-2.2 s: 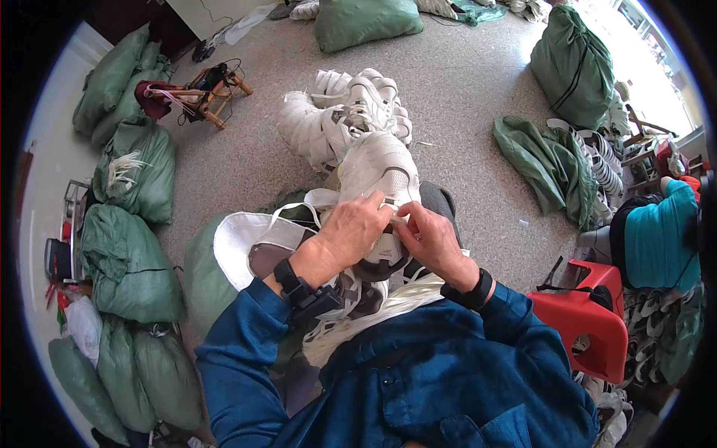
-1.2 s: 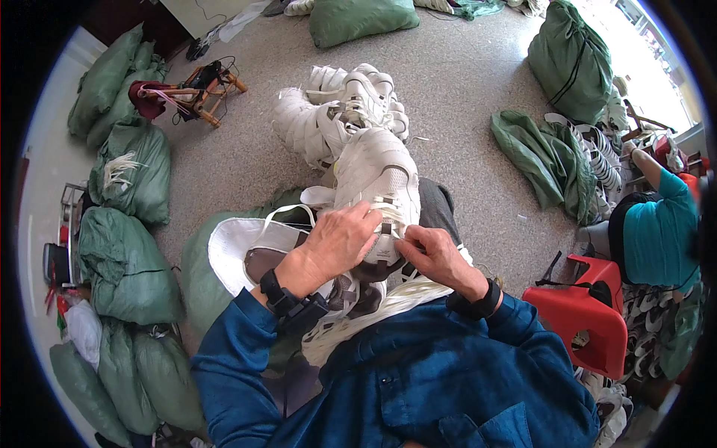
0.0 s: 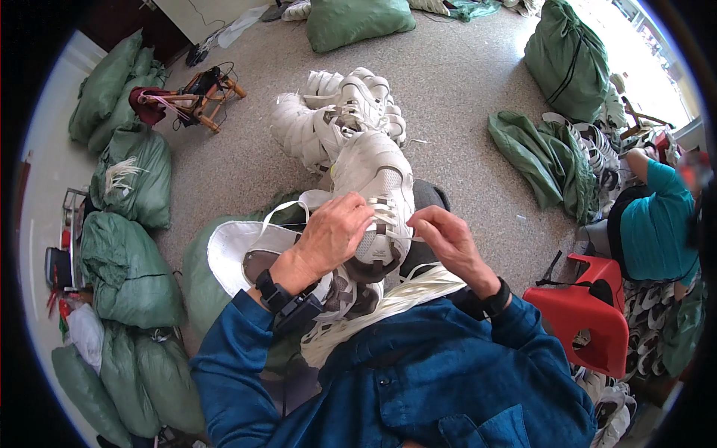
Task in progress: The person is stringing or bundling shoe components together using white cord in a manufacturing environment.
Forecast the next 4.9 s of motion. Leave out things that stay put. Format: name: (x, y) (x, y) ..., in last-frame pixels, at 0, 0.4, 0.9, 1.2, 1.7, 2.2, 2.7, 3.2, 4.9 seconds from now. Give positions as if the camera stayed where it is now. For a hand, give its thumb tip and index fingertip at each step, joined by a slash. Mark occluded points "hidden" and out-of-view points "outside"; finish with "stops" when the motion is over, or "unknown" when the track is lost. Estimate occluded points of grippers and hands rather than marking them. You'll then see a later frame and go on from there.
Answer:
white shoelace: (389, 226) (381, 211) (381, 218) (381, 221) (386, 224) (416, 230) (398, 231) (385, 223) (376, 232)
left hand: (369, 227)/(371, 214) (372, 219)/(370, 212) (360, 221)/(359, 213) (357, 238)/(356, 216) (363, 262)/(365, 238) (398, 253)/(393, 236) (399, 254)/(393, 231) (404, 256)/(397, 231) (337, 274)/(338, 264)
right hand: (415, 228)/(415, 232) (387, 224)/(393, 214) (400, 224)/(404, 218) (400, 241)/(407, 234) (414, 248)/(414, 250) (596, 216)/(588, 240) (477, 215)/(469, 207) (420, 235)/(421, 233) (416, 228)/(415, 220)

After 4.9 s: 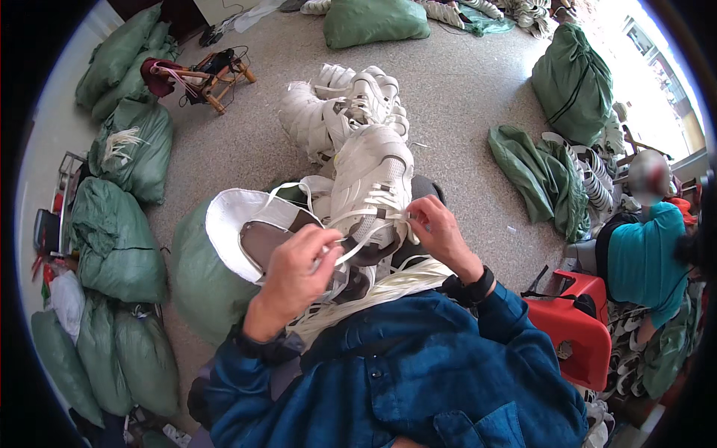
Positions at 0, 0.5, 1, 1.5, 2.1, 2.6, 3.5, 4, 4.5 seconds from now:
white sneaker upper: (373, 193) (378, 181) (381, 180) (377, 182) (376, 186) (374, 188) (377, 186) (379, 189) (376, 183)
white shoelace: (375, 216) (389, 204) (393, 211) (390, 213) (389, 219) (384, 221) (387, 223) (378, 217) (370, 208)
left hand: (335, 250)/(337, 241) (381, 232)/(380, 220) (381, 225)/(379, 220) (377, 225)/(375, 220) (375, 229)/(373, 223) (335, 283)/(342, 281) (341, 320)/(342, 306) (349, 234)/(353, 208) (336, 231)/(343, 208)
right hand: (412, 219)/(413, 212) (411, 225)/(411, 217) (408, 219)/(409, 223) (411, 234)/(411, 239) (413, 244)/(417, 247) (404, 236)/(411, 230) (402, 237)/(408, 220) (400, 231)/(400, 224) (391, 224)/(392, 219)

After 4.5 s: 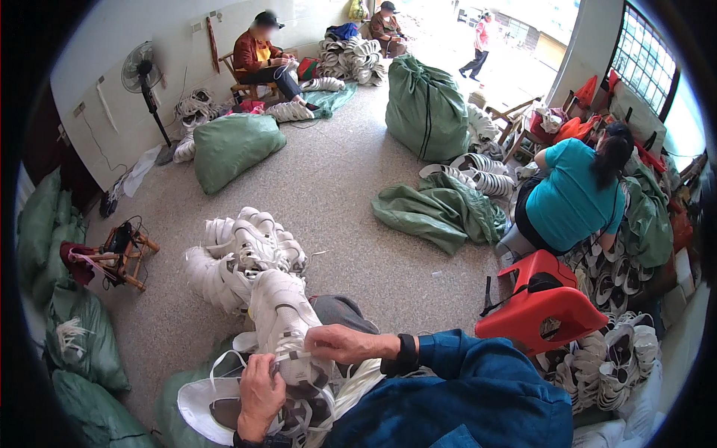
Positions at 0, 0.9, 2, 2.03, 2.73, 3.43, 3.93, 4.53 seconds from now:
white shoelace: (292, 348) (296, 340) (312, 329) (315, 328) (303, 336) (297, 338) (296, 326) (299, 339)
left hand: (278, 377)/(272, 357) (289, 359)/(283, 351) (277, 362)/(281, 354) (274, 360)/(279, 354) (279, 350)/(278, 349) (290, 367)/(279, 356) (276, 359)/(270, 357) (273, 363)/(269, 365)
right hand: (315, 354)/(313, 350) (313, 339)/(306, 332) (347, 287)/(336, 295) (351, 287)/(341, 294) (365, 301)/(360, 298) (304, 364)/(303, 358) (284, 359)/(288, 353) (345, 369)/(341, 365)

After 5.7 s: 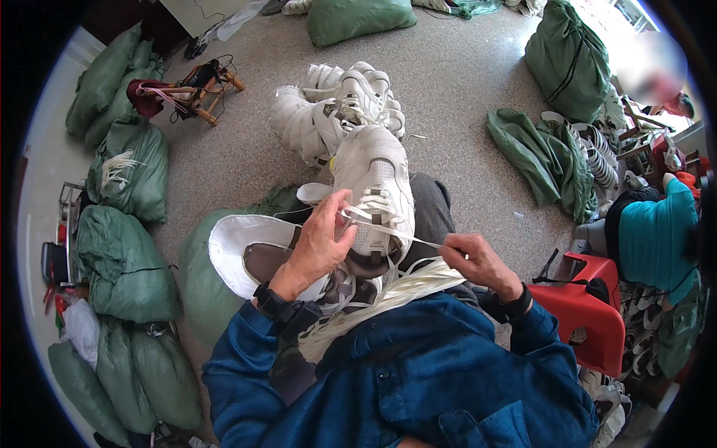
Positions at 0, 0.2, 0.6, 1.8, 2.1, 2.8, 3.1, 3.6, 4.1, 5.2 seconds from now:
white shoelace: (383, 226) (385, 228) (391, 220) (403, 223) (400, 224) (390, 258) (386, 268) (373, 220) stops
left hand: (354, 229)/(348, 191) (354, 230)/(349, 193) (383, 248)/(383, 233) (374, 250)/(378, 232) (374, 244)/(379, 224) (381, 222)/(375, 219) (368, 227)/(374, 215) (284, 209)/(291, 200) (392, 249)/(390, 232) (360, 271)/(358, 267)
right hand: (444, 250)/(449, 260) (445, 258)/(448, 266) (453, 229)/(442, 243) (548, 199)/(536, 195) (513, 210)/(503, 201) (455, 389)/(445, 399) (447, 373)/(432, 380) (461, 247)/(458, 241) (415, 235)/(413, 230) (404, 246)/(408, 227)

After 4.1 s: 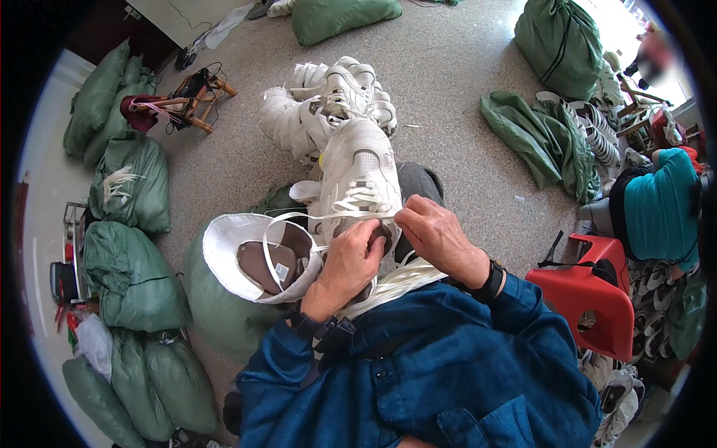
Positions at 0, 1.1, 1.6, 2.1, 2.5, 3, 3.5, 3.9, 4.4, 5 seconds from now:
white shoelace: (361, 211) (363, 214) (354, 213) (370, 218) (373, 220) (366, 221) (370, 219) (377, 217) (354, 215) (371, 206)
left hand: (382, 240)/(380, 224) (350, 265)/(349, 261) (348, 260)/(346, 250) (362, 236)/(362, 222) (372, 243)/(368, 230) (325, 273)/(328, 272) (350, 240)/(348, 226) (352, 216)/(355, 210) (338, 243)/(342, 235) (325, 219)/(330, 213)
right hand: (405, 225)/(402, 221) (395, 237)/(397, 218) (383, 228)/(383, 220) (399, 255)/(396, 255) (397, 248)/(406, 235) (401, 231)/(402, 219) (394, 234)/(395, 212) (396, 239)/(400, 199) (373, 236)/(368, 215) (431, 174)/(421, 174)

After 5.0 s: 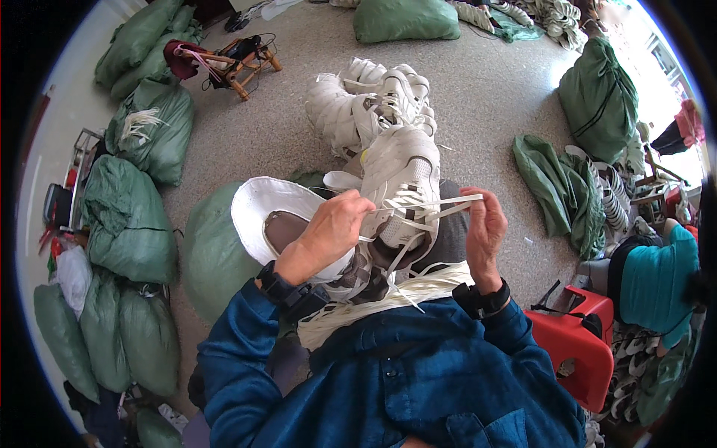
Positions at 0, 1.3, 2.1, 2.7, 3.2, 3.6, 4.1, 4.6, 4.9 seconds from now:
white shoelace: (412, 211) (410, 209) (393, 199) (391, 199) (398, 221) (403, 220) (403, 222) stops
left hand: (364, 211)/(370, 208) (384, 215)/(381, 213) (372, 219)/(372, 212) (370, 216)/(372, 213) (374, 222)/(369, 220) (378, 217)/(374, 213) (380, 218)/(371, 206) (376, 256)/(376, 237) (396, 268)/(393, 259)
right hand: (474, 196)/(463, 193) (435, 176)/(423, 178) (385, 227)/(394, 223) (386, 224)/(391, 220) (441, 276)/(450, 277) (456, 274)/(458, 273) (432, 247)/(439, 235) (424, 259)/(431, 248) (421, 264)/(425, 259)

